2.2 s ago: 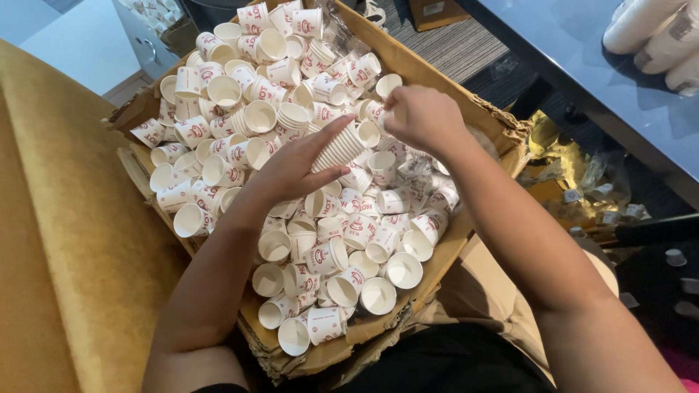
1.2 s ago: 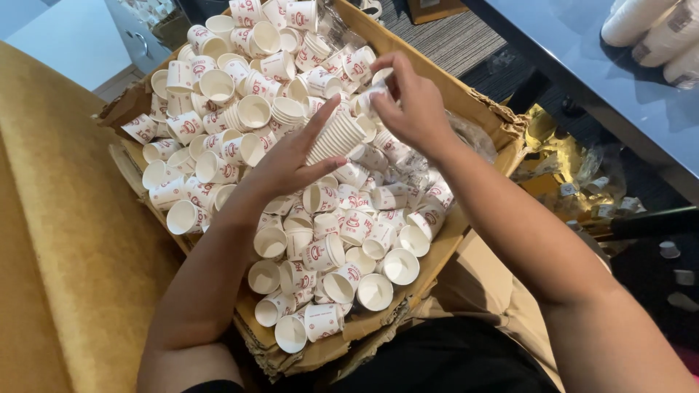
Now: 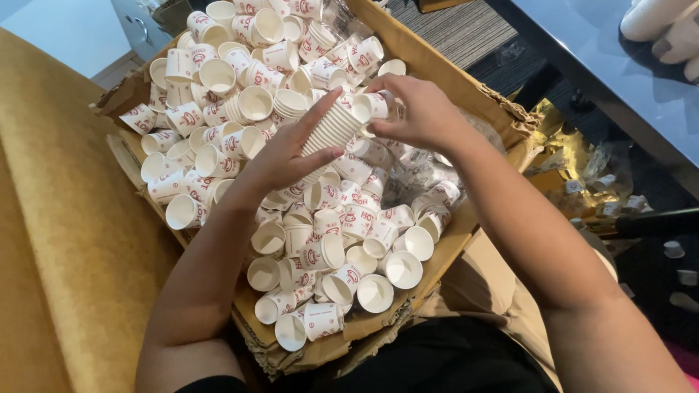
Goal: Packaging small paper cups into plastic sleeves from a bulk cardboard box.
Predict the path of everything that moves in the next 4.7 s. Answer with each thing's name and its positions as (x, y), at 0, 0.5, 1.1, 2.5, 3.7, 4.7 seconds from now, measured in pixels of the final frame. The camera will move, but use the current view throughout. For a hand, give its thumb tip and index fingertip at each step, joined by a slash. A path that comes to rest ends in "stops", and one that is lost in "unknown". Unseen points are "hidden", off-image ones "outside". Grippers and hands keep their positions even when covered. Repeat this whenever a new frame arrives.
stack of white paper cups: (330, 131) (330, 134) (339, 136) (322, 156) outside outside
clear plastic sleeve: (478, 129) (478, 129) (478, 129) (478, 129) (444, 118) outside
left hand: (340, 153)/(336, 89) (341, 163)/(335, 92) (338, 164)/(348, 103) (311, 115)/(334, 97) (348, 182)/(348, 167) (633, 93)/(626, 104)
right hand: (374, 135)/(372, 98) (374, 132)/(348, 77) (405, 133)/(387, 115) (330, 199)/(305, 138) (476, 143)/(479, 120) (673, 114)/(668, 102)

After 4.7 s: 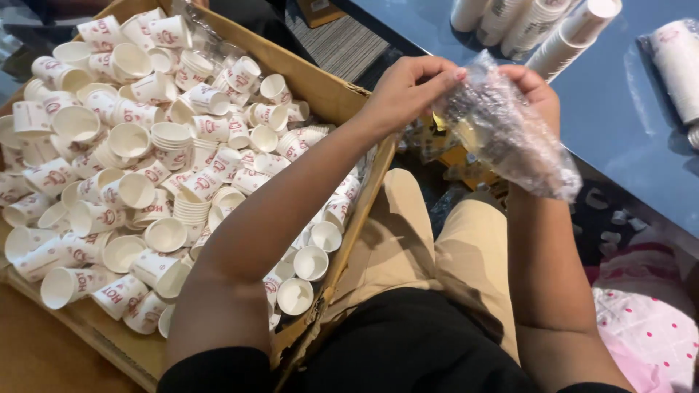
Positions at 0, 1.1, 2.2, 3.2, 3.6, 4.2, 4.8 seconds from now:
stack of white paper cups: (568, 42) (568, 42) (568, 42) (568, 42) (568, 42) (568, 42) (556, 58)
clear plastic sleeve: (511, 129) (554, 125) (672, 142) (614, 16) (589, 19) (566, 38) (553, 55)
left hand: (461, 76)/(464, 85) (557, 105)/(551, 101) (597, 88)/(592, 96) outside/(566, 14) (545, 17)/(547, 20) (526, 43)/(529, 51) (519, 62)/(515, 67)
right hand: (496, 86)/(494, 78) (595, 93)/(607, 73) (623, 88)/(615, 86) (610, 16)/(588, 22) (586, 26)/(571, 26) (559, 63)/(558, 60) (545, 82)/(537, 78)

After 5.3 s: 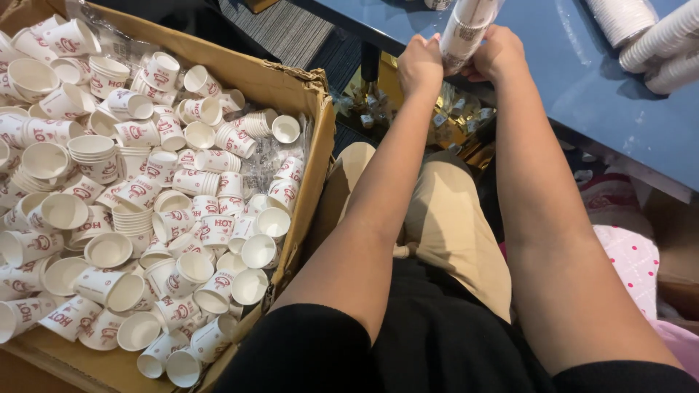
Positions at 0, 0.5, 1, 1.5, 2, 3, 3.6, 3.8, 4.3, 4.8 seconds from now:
stack of white paper cups: (466, 29) (463, 32) (458, 78) (429, 127) (436, 136) (443, 116) (534, 43) (546, 3) outside outside
clear plastic sleeve: (467, 27) (464, 31) (461, 83) (433, 126) (439, 136) (444, 116) (534, 44) (546, 4) outside outside
left hand: (437, 33)/(430, 46) (431, 44)/(427, 59) (427, 25)/(435, 32) (456, 43)/(460, 56) (476, 61)/(477, 69) (477, 71)/(484, 67) (460, 50)/(480, 60) (442, 16)/(450, 26) (317, 85)/(288, 27) (33, 231)/outside
right hand: (467, 49)/(464, 40) (465, 45)/(469, 48) (470, 32)/(467, 39) (480, 58)/(482, 59) (474, 76)/(478, 47) (518, 65)/(492, 68) (463, 74)/(493, 47) (484, 39)/(519, 11) (467, 16)/outside (445, 36)/(507, 7)

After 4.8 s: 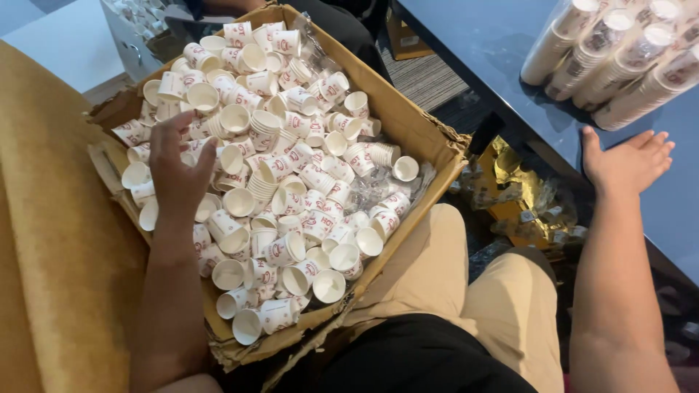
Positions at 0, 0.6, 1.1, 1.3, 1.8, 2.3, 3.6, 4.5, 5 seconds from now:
short stack of white paper cups: hidden (252, 123) (210, 130) (208, 138) (178, 124) (193, 126) (207, 127) (199, 123) (210, 124)
left hand: (213, 144)/(190, 115) (251, 155)/(231, 107) (218, 143)/(204, 110) (225, 144)/(206, 117) (211, 126)/(174, 91) (225, 138)/(198, 90) (232, 136)/(211, 101) (230, 122)/(210, 110) (235, 132)/(220, 106)
right hand: (585, 130)/(659, 128) (298, 145)/(286, 94) (277, 146)/(274, 118) (283, 130)/(270, 106) (245, 80)/(232, 59) (190, 153)/(176, 110) (266, 115)/(270, 99) (254, 108)/(246, 83) (263, 109)/(257, 72)

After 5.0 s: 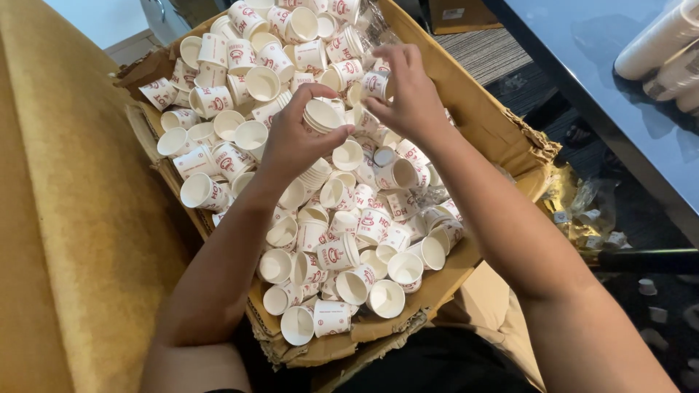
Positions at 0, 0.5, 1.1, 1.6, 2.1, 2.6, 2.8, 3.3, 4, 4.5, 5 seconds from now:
short stack of white paper cups: (320, 117) (326, 121) (323, 120) (323, 122) (313, 112) (332, 127) (341, 141) (322, 122) stops
left hand: (348, 128)/(333, 96) (352, 138)/(333, 92) (353, 141)/(326, 78) (352, 140)/(337, 82) (345, 123)/(323, 93) (356, 149)/(348, 92) (362, 162)/(363, 112) (347, 128)/(330, 101) (345, 131)/(330, 101) (345, 134)/(327, 97) (350, 137)/(332, 102)
right hand: (368, 100)/(373, 58) (359, 101)/(384, 76) (339, 114)/(353, 65) (336, 138)/(330, 74) (348, 132)/(348, 102) (373, 112)/(369, 104) (353, 130)/(349, 104) (368, 182)/(358, 161) (353, 113)/(369, 83) (370, 156)/(382, 126) (372, 129)/(362, 104)

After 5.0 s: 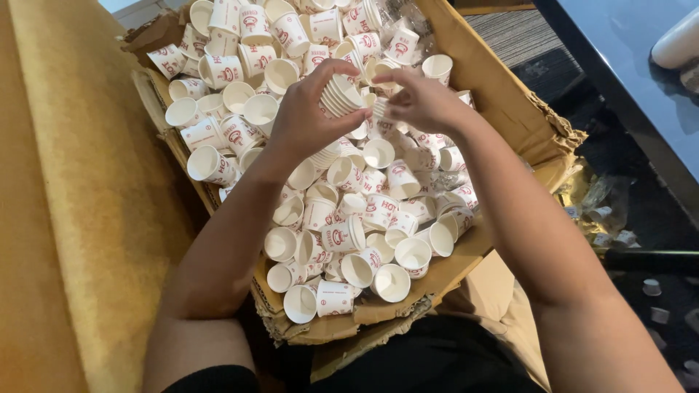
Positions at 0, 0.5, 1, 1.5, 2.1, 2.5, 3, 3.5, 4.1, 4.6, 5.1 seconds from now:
short stack of white paper cups: (340, 97) (348, 108) (345, 101) (347, 95) (358, 96) (354, 93) (365, 98) (344, 88) (369, 122) (347, 90) (364, 109)
left hand: (369, 114)/(354, 74) (370, 127)/(360, 70) (376, 121)/(358, 71) (374, 113)/(354, 72) (383, 127)/(366, 58) (382, 114)/(361, 66) (380, 129)/(366, 59) (373, 106)/(347, 57) (381, 140)/(381, 64) (371, 113)/(347, 52) (376, 134)/(371, 74)
right hand: (390, 109)/(382, 81) (352, 100)/(349, 58) (393, 109)/(398, 62) (387, 67)/(397, 35) (373, 66)/(394, 35) (401, 101)/(410, 58) (363, 96)/(370, 60) (388, 123)/(383, 98) (386, 102)/(380, 92) (382, 107)/(384, 96) (379, 98)/(384, 80)

